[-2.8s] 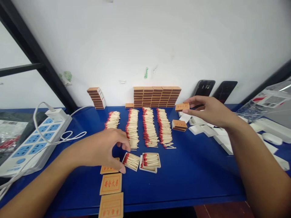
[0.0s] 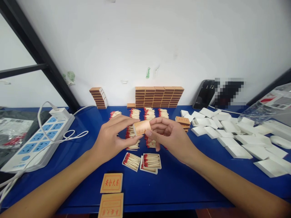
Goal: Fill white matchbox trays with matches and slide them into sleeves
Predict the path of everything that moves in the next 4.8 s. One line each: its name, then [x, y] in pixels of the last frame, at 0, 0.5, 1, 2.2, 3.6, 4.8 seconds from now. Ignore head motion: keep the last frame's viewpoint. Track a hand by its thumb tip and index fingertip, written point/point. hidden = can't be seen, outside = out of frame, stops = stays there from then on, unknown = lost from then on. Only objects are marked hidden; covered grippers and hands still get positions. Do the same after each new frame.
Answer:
orange matchbox sleeve: [142, 127] [141, 126] [145, 130] [143, 127] [155, 124] [184, 140]
white tray of matches: hidden hidden hidden [133, 129] [134, 127] [101, 158]
left hand: [140, 134]/[141, 122] [140, 132]/[141, 121] [140, 133]/[145, 125] [142, 136]/[140, 124] [140, 135]/[134, 121] [95, 186]/[98, 169]
right hand: [146, 134]/[149, 126] [146, 131]/[149, 126] [153, 120]/[151, 128] [149, 132]/[151, 129] [159, 132]/[157, 120] outside/[121, 193]

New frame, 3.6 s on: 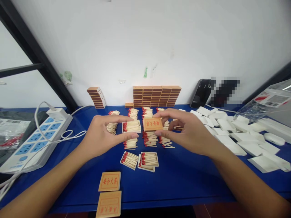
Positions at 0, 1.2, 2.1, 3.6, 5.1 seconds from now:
orange matchbox sleeve: [152, 124] [180, 139] stops
orange matchbox sleeve: [109, 204] [108, 204] [140, 161] [203, 139] [186, 140]
orange matchbox sleeve: [110, 181] [110, 181] [110, 181] [110, 181] [129, 165]
white tray of matches: [131, 127] [99, 158] stops
left hand: [137, 134]/[132, 121] [93, 185]/[96, 168] [138, 167]/[136, 151] [104, 161]/[103, 147] [124, 185]/[128, 171]
right hand: [156, 131]/[154, 119] outside/[119, 192] [147, 169]/[149, 159] [205, 143]/[208, 136] [128, 186]/[131, 180]

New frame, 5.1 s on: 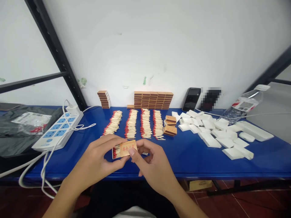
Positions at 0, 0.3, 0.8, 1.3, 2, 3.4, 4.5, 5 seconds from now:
orange matchbox sleeve: [170, 133] [170, 133] [170, 133] [170, 133] [170, 131] [139, 106] stops
orange matchbox sleeve: [170, 129] [170, 129] [170, 129] [170, 129] [172, 127] [129, 102] [131, 104] [132, 103]
orange matchbox sleeve: [129, 148] [129, 149] [173, 123] [171, 126] [173, 124] [129, 101] [130, 103] [131, 102]
white tray of matches: [117, 152] [117, 151] [107, 156] stops
left hand: [126, 154]/[129, 144] [126, 159]/[127, 142] [112, 163]/[113, 150] [110, 161]/[113, 147] [107, 159]/[111, 143] [131, 103]/[128, 101] [131, 107]/[126, 102] [131, 106]/[128, 107]
right hand: [128, 150]/[130, 151] [128, 157]/[131, 141] [173, 126]/[176, 123] [169, 133]/[172, 123] [171, 132]/[172, 124] [152, 110]/[153, 105] [163, 111]/[162, 113] [148, 108]/[151, 111]

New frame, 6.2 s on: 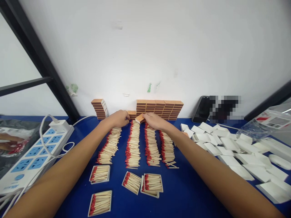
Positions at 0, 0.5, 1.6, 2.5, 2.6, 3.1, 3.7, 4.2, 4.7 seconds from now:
orange matchbox sleeve: [140, 118] [140, 118] [137, 119] [137, 120] [138, 120] [140, 112] [131, 109] [132, 110] [133, 111]
left hand: [126, 122]/[130, 125] [126, 124]/[131, 126] [126, 125]/[130, 127] [127, 124]/[131, 126] [128, 124]/[131, 126] [131, 117]/[135, 112] [130, 112]/[128, 108] [131, 113]/[129, 108] [131, 102]/[128, 99]
right hand: [143, 114]/[143, 123] [143, 114]/[141, 121] [141, 116]/[142, 122] [140, 116]/[141, 122] [140, 115]/[142, 122] [143, 109]/[143, 116] [157, 96]/[158, 106] [169, 105]/[172, 108] [185, 143]/[183, 136]

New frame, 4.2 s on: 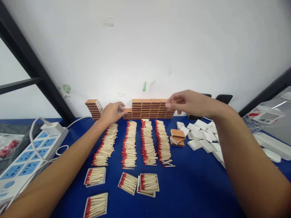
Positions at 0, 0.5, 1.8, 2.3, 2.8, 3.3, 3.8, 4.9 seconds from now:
orange matchbox sleeve: [178, 133] [178, 134] [165, 131] [163, 131] [139, 107] [126, 103] stops
pair of stacked orange matchbox sleeves: [177, 141] [177, 140] [160, 134] [158, 133] [137, 113] [126, 107] stops
left hand: [127, 113]/[125, 108] [126, 102]/[123, 99] [167, 141]/[156, 139] [166, 140]/[160, 136] [140, 111]/[139, 112] [127, 107]/[124, 104] [128, 110]/[123, 104] [128, 109]/[122, 105]
right hand: [164, 104]/[167, 107] [181, 141]/[179, 135] [158, 140]/[166, 140] [156, 141]/[166, 143] [158, 131]/[160, 125] [163, 126]/[163, 126] [163, 125]/[169, 134] [162, 126]/[166, 134]

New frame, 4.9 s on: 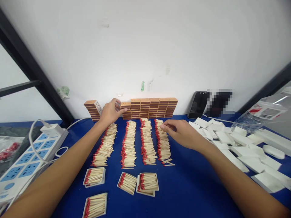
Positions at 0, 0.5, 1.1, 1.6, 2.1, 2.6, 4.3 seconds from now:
left hand: [127, 109]/[121, 105] [126, 106]/[120, 110] [127, 110]/[121, 114] [126, 112]/[120, 115] [127, 113]/[120, 116] [127, 112]/[120, 116] [115, 109]/[112, 110]
right hand: [160, 125]/[165, 133] [161, 125]/[165, 132] [162, 125]/[165, 132] [162, 125]/[164, 131] [161, 125]/[163, 131] [161, 126]/[163, 131] [134, 121]/[131, 124]

